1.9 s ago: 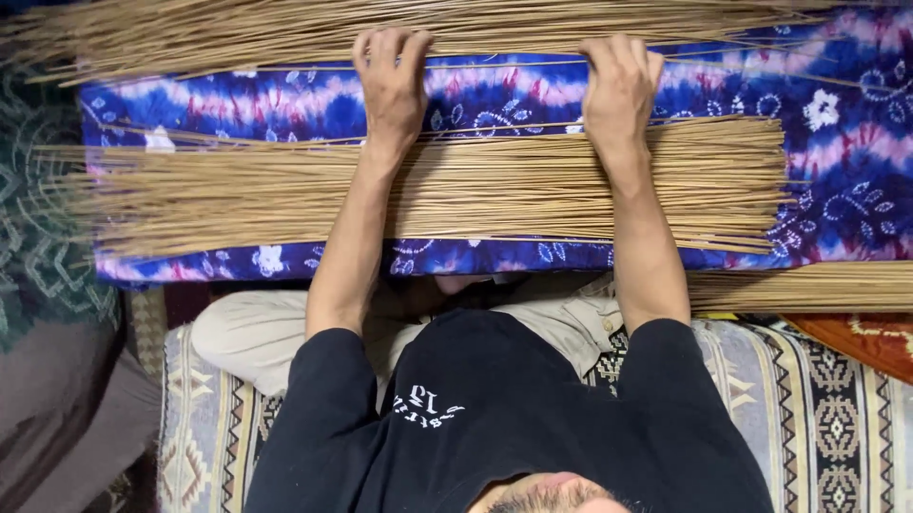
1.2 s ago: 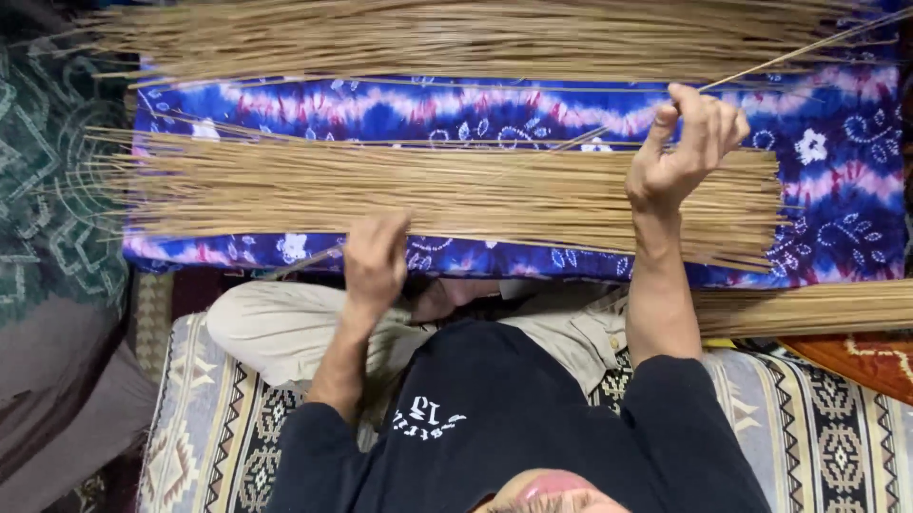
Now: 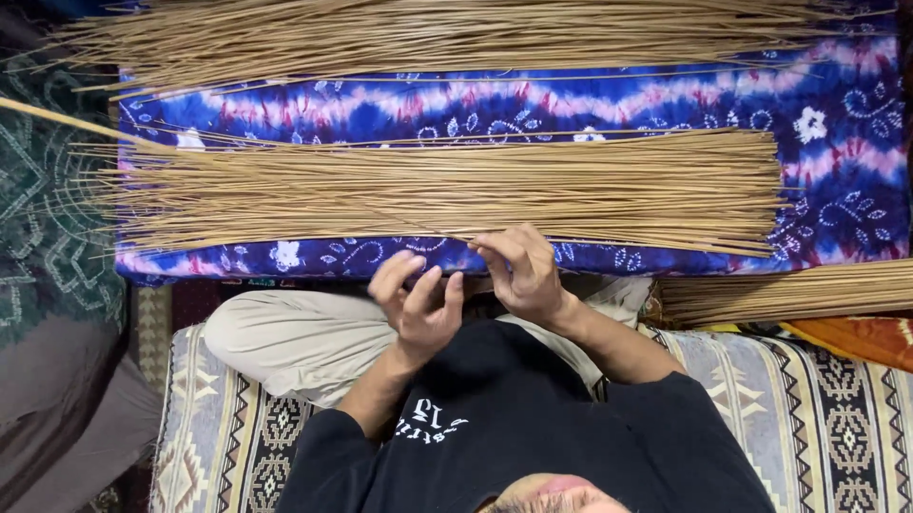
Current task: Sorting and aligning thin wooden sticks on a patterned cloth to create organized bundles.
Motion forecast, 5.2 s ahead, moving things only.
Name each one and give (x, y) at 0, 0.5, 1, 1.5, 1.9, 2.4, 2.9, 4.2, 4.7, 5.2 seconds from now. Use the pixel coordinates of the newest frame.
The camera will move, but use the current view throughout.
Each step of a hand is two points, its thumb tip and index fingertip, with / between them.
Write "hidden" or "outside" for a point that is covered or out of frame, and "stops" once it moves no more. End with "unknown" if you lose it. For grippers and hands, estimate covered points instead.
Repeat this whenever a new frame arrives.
thin wooden stick: (328, 200) (451, 222) hidden hidden hidden hidden hidden hidden hidden hidden
thin wooden stick: hidden hidden hidden hidden (530, 60) (545, 66) (541, 73) (551, 146) (513, 144) (340, 197)
left hand: (460, 271)/(439, 264) (429, 220)/(442, 209) (450, 186)/(460, 180) (464, 141)/(458, 125) (444, 68)/(442, 51) (435, 68)/(433, 60) (438, 71)/(427, 73) (487, 252)/(490, 245) (488, 249)/(483, 239) (454, 256)/(435, 250)
right hand: (480, 251)/(479, 238) (520, 227)/(506, 220) (555, 188)/(552, 187) (551, 121)/(552, 117) (559, 63)/(554, 54) (569, 60)/(564, 66) (571, 78)/(587, 86) (480, 230)/(479, 217) (481, 235)/(465, 228) (464, 227)/(458, 209)

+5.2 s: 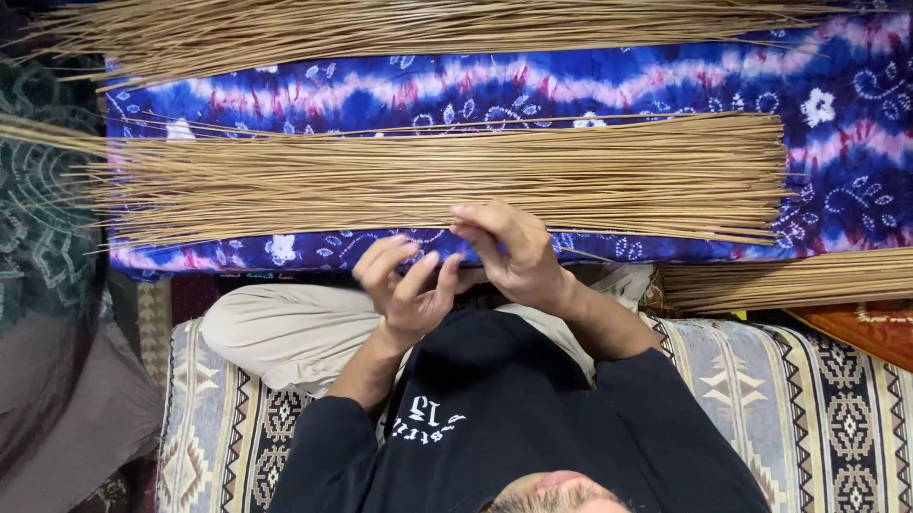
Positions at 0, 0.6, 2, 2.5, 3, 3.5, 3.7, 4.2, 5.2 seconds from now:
thin wooden stick: (335, 197) (448, 199) hidden hidden hidden hidden hidden hidden hidden
thin wooden stick: hidden hidden hidden hidden (513, 47) (532, 57) (531, 47) (505, 45) (588, 115)
left hand: (454, 253)/(434, 248) (428, 206)/(433, 194) (437, 162)/(433, 154) (463, 54)/(456, 45) (461, 59)/(457, 40) (463, 56)/(458, 49) (455, 53)/(450, 48) (445, 45)/(436, 41) (461, 225)/(477, 205)
right hand: (463, 225)/(456, 207) (510, 206)/(503, 206) (528, 154)/(531, 151) (541, 57)/(544, 46) (543, 55)/(545, 42) (553, 48)/(553, 52) (553, 39)/(551, 39) (549, 40)/(550, 44) (525, 172)/(539, 128)

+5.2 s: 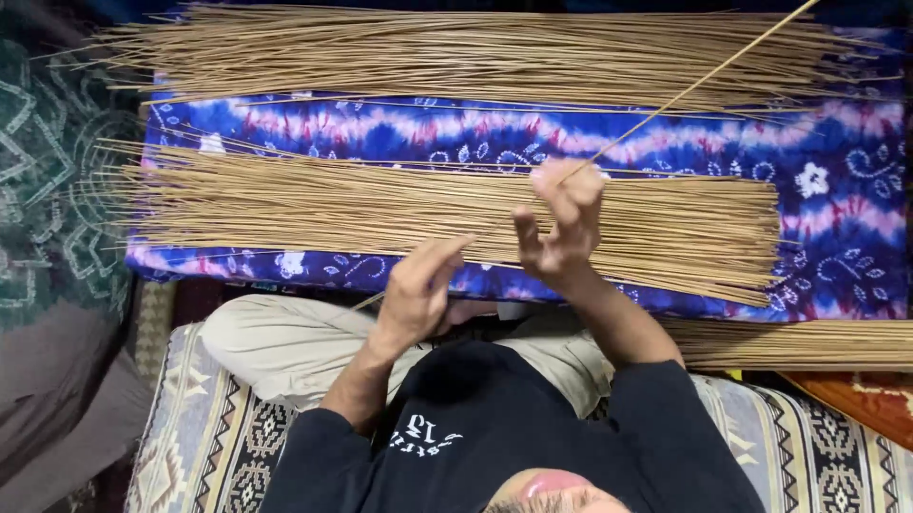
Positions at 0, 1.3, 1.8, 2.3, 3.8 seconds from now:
thin wooden stick: (585, 164) (337, 221) (467, 239) hidden hidden
left hand: (456, 256)/(472, 238) (452, 285)/(453, 283) (445, 241)/(461, 231) (461, 221)/(472, 214) (447, 99)/(445, 91)
right hand: (520, 211)/(537, 171) (473, 275)/(467, 271) (531, 250)/(531, 246) (547, 226)/(547, 219) (572, 97)/(568, 94)

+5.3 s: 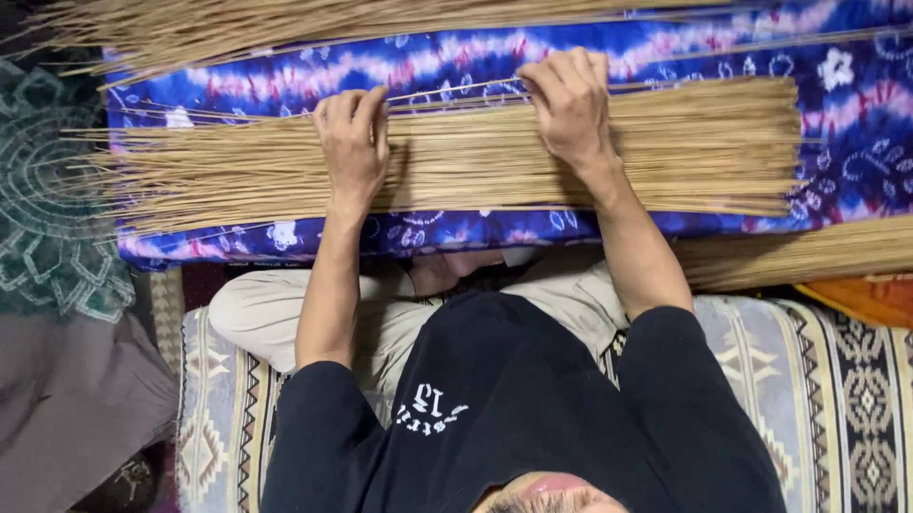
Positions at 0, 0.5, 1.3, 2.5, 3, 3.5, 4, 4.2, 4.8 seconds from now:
thin wooden stick: (514, 80) (503, 111) hidden hidden hidden hidden hidden hidden hidden
thin wooden stick: hidden hidden hidden (506, 25) (495, 30) (500, 13) (520, 20) (521, 31) (554, 146)
left hand: (384, 101)/(386, 84) (420, 128)/(421, 122) (418, 131)/(409, 120) (457, 58)/(441, 26) (427, 44)/(421, 26) (421, 35)/(430, 20) (435, 52)/(461, 31) (414, 94)/(438, 66) (455, 260)/(469, 245)
right hand: (519, 66)/(520, 68) (522, 116)/(518, 113) (546, 118)/(551, 119) (559, 38)/(565, 43) (557, 32)/(559, 36) (571, 11)/(574, 11) (558, 6)/outside outside (544, 163)/(528, 165)

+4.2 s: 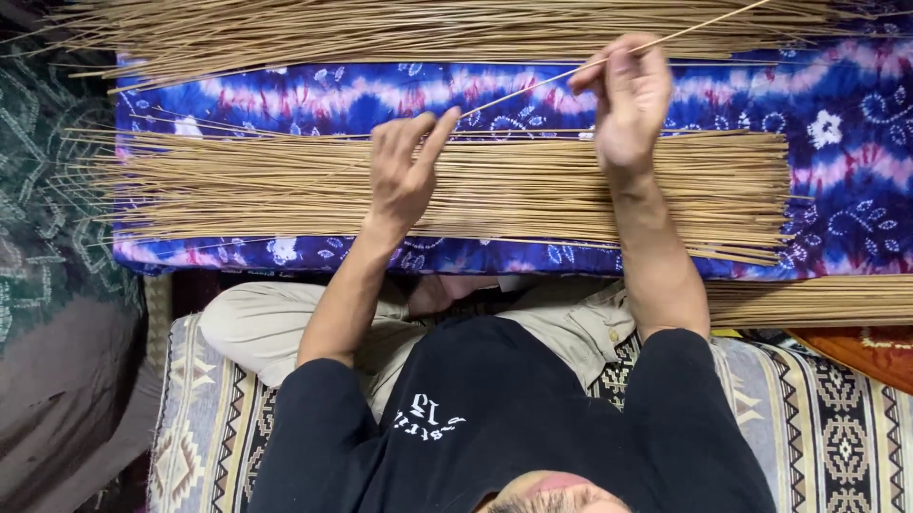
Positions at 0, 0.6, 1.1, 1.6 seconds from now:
thin wooden stick: (535, 86) (559, 197) (525, 174) (371, 154)
left hand: (429, 132)/(455, 110) (456, 295)/(470, 281) (506, 289)/(511, 292) (471, 250)/(468, 234)
right hand: (619, 54)/(610, 47) (549, 215)/(533, 214) (504, 270)/(484, 272) (532, 223)/(530, 216)

